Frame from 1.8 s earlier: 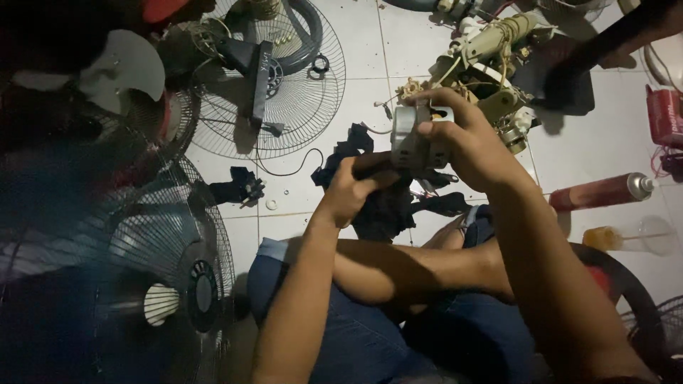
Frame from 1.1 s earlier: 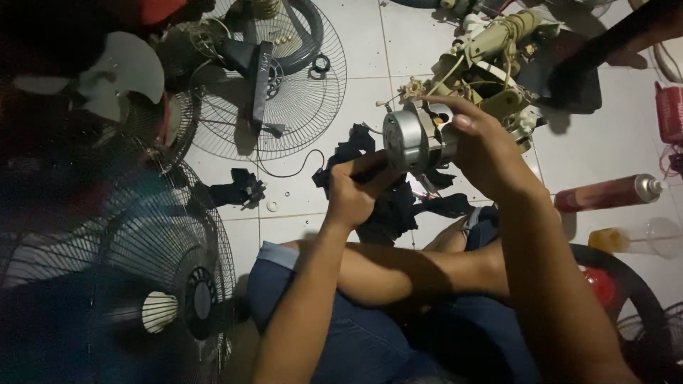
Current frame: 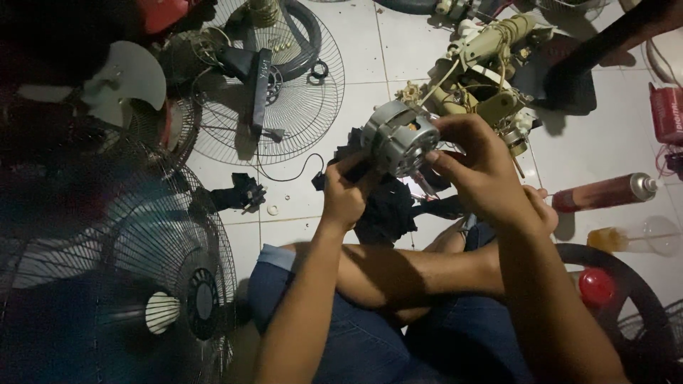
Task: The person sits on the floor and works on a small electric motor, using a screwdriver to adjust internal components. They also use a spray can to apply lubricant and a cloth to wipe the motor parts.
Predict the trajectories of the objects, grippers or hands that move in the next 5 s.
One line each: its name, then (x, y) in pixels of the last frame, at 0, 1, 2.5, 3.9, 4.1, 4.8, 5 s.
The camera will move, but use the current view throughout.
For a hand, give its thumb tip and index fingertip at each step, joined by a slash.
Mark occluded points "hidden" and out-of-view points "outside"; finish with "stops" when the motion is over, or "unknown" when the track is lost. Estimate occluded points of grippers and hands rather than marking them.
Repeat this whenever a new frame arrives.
silver electric fan motor: (400, 138) (424, 143) (406, 136) (419, 134) (420, 135) (395, 138) (396, 140)
small black tool with green and metal tip: (360, 170) (375, 178) (360, 174) (377, 178) (371, 175) (358, 173) (358, 175)
left hand: (377, 169)/(381, 161) (399, 177)/(399, 170) (380, 174)/(378, 161) (395, 176)/(396, 165) (391, 174)/(389, 159) (384, 172)/(380, 172) (383, 172)/(379, 174)
right hand: (429, 158)/(435, 124) (464, 136)/(445, 116) (434, 146)/(441, 112) (480, 122)/(445, 112) (473, 142)/(450, 120) (453, 176)/(434, 136) (456, 171)/(439, 134)

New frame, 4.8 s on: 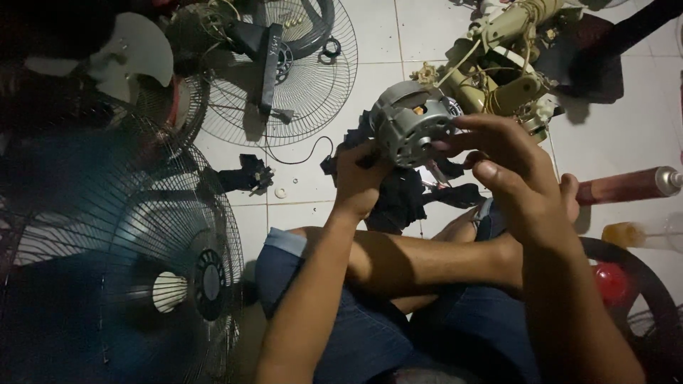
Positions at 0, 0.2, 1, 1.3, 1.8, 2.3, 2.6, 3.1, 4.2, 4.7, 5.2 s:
silver electric fan motor: (413, 123) (414, 125) (448, 131) (435, 126) (457, 137) (443, 139) (438, 142) (438, 133) (452, 131) (401, 165) (382, 164)
small black tool with green and metal tip: (370, 159) (370, 161) (390, 168) (381, 165) (400, 172) (400, 162) (397, 163) (394, 163) (309, 161) (310, 168) (310, 168)
left hand: (397, 159)/(393, 158) (397, 158)/(392, 160) (413, 166)/(416, 154) (406, 171)/(411, 152) (423, 182)/(408, 186) (415, 163)/(413, 155) (410, 165)/(405, 157) (407, 164)/(402, 155) (311, 159)/(310, 150) (296, 164)/(299, 159) (274, 169)/(271, 168)
right hand: (477, 166)/(458, 121) (479, 159)/(463, 119) (449, 158)/(468, 94) (440, 162)/(446, 88) (483, 169)/(454, 97) (452, 154)/(437, 113) (441, 148)/(434, 126) (444, 143)/(435, 113) (443, 121)/(450, 121) (395, 161)/(416, 144) (370, 178)/(388, 160)

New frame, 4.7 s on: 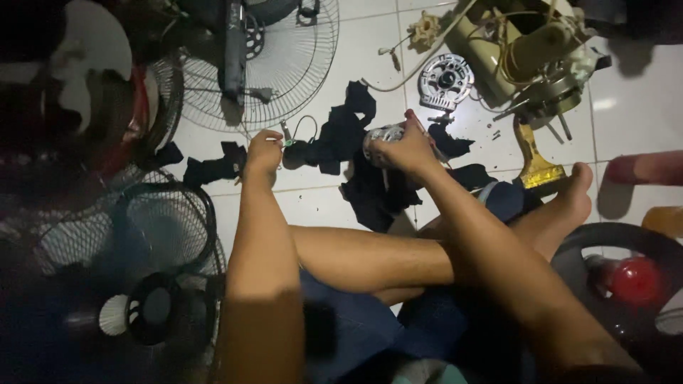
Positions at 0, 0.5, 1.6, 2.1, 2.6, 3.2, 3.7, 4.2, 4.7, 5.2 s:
silver electric fan motor: (384, 145) (364, 143) (365, 140) (381, 138) (391, 115) (385, 101) (385, 100) (386, 109) (386, 111) (390, 106)
black plastic gearbox: (240, 162) hidden (233, 156) (313, 127) (340, 114) (352, 98) (357, 102) (361, 107) (354, 104) (361, 105)
left hand: (280, 143)/(283, 137) (257, 150)/(256, 148) (229, 150)/(223, 141) (296, 127)/(307, 101) (337, 110)/(333, 85) (357, 103)/(341, 75) (364, 111)/(348, 81) (370, 120)/(353, 90) (349, 107)/(342, 86) (356, 109)/(346, 87)
right hand: (373, 143)/(403, 117) (348, 162)/(373, 137) (352, 159)/(375, 131) (362, 159)/(381, 126) (426, 106)/(388, 100) (398, 97)/(394, 75) (394, 105)/(397, 76) (401, 102)/(388, 83) (401, 108)/(389, 92) (400, 102)/(390, 81)

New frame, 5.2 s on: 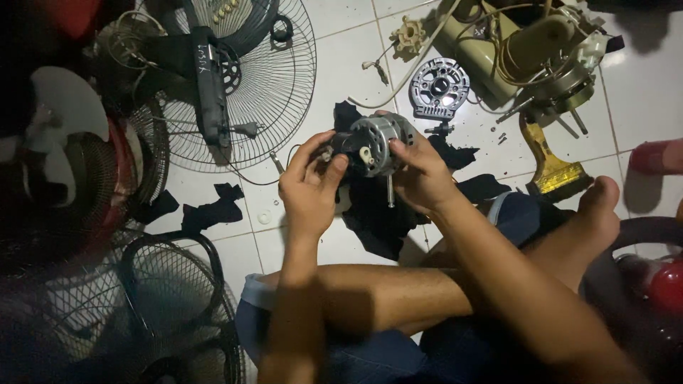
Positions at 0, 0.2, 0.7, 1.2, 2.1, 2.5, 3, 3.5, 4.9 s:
black plastic gearbox: (350, 150) (353, 151) (352, 149) (360, 150) (362, 150) (360, 149) (332, 159) (338, 172) (372, 166)
left hand: (346, 158)/(331, 134) (347, 158)/(332, 134) (348, 161)/(330, 137) (350, 162)/(331, 144) (350, 166)/(332, 151) (345, 160)/(331, 142) (326, 174)/(317, 139) (338, 181)/(343, 149) (355, 178)/(357, 157)
right hand: (393, 143)/(379, 116) (393, 139)/(379, 118) (390, 143)/(379, 117) (391, 149)/(382, 111) (394, 150)/(386, 109) (389, 153)/(384, 110) (415, 128)/(386, 118) (400, 143)/(376, 121) (405, 140)/(382, 127)

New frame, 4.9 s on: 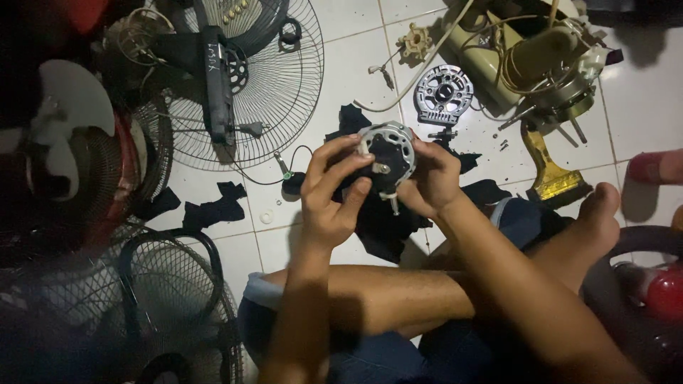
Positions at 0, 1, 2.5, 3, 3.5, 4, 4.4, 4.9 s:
silver electric fan motor: (386, 153) (362, 155) (324, 153) (326, 151) (321, 153) (316, 156) (340, 158) (348, 158)
black plastic gearbox: (382, 165) (360, 166) (303, 163) (307, 159) (308, 162) (313, 166) (335, 163) (351, 165)
left hand: (365, 177)/(368, 156) (351, 178)/(343, 128) (293, 172)/(304, 134) (297, 171)/(308, 133) (301, 173)/(303, 135) (306, 177)/(289, 136) (333, 170)/(316, 136) (352, 172)/(330, 137)
right hand: (412, 143)/(389, 129) (394, 139)/(384, 137) (459, 161)/(469, 153) (427, 184)/(429, 181) (435, 151)/(450, 157) (476, 153)/(481, 154) (395, 176)/(395, 164) (371, 174)/(364, 168)

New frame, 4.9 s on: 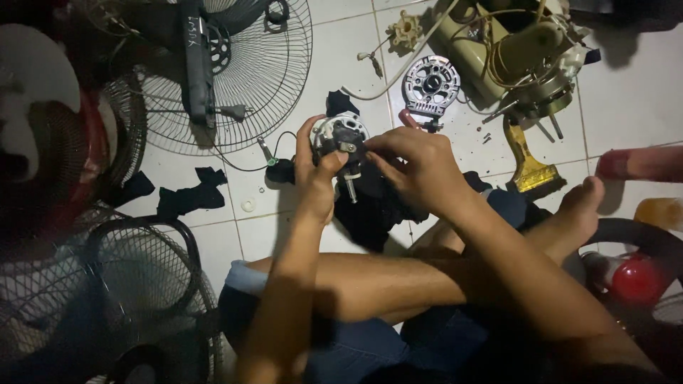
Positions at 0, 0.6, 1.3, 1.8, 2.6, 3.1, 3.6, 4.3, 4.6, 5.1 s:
silver electric fan motor: (340, 139) (345, 143) (347, 146) (334, 142) (331, 161) (331, 188) (335, 201) (348, 213) stops
black plastic gearbox: (344, 146) (349, 149) (343, 147) (330, 142) (324, 158) (322, 187) (328, 196) (346, 203) stops
red and white screwdriver: (429, 180) (429, 180) (429, 180) (436, 175) (449, 166) (482, 216) (509, 322) (464, 339) (409, 327) (392, 315)
left hand: (345, 153)/(322, 117) (349, 154)/(326, 117) (337, 153)/(328, 120) (320, 147)/(315, 118) (317, 170)/(313, 131) (312, 197)/(312, 161) (330, 205)/(315, 175) (339, 209)/(333, 184) (345, 207)/(340, 183) (359, 210)/(350, 181)
right hand: (368, 153)/(361, 146) (372, 162)/(363, 151) (427, 117)/(427, 108) (420, 145)/(429, 141) (448, 154)/(461, 144) (466, 211)/(480, 178) (636, 296)/(466, 233) (395, 288)/(408, 288) (373, 283)/(384, 281) (364, 280)/(378, 280)

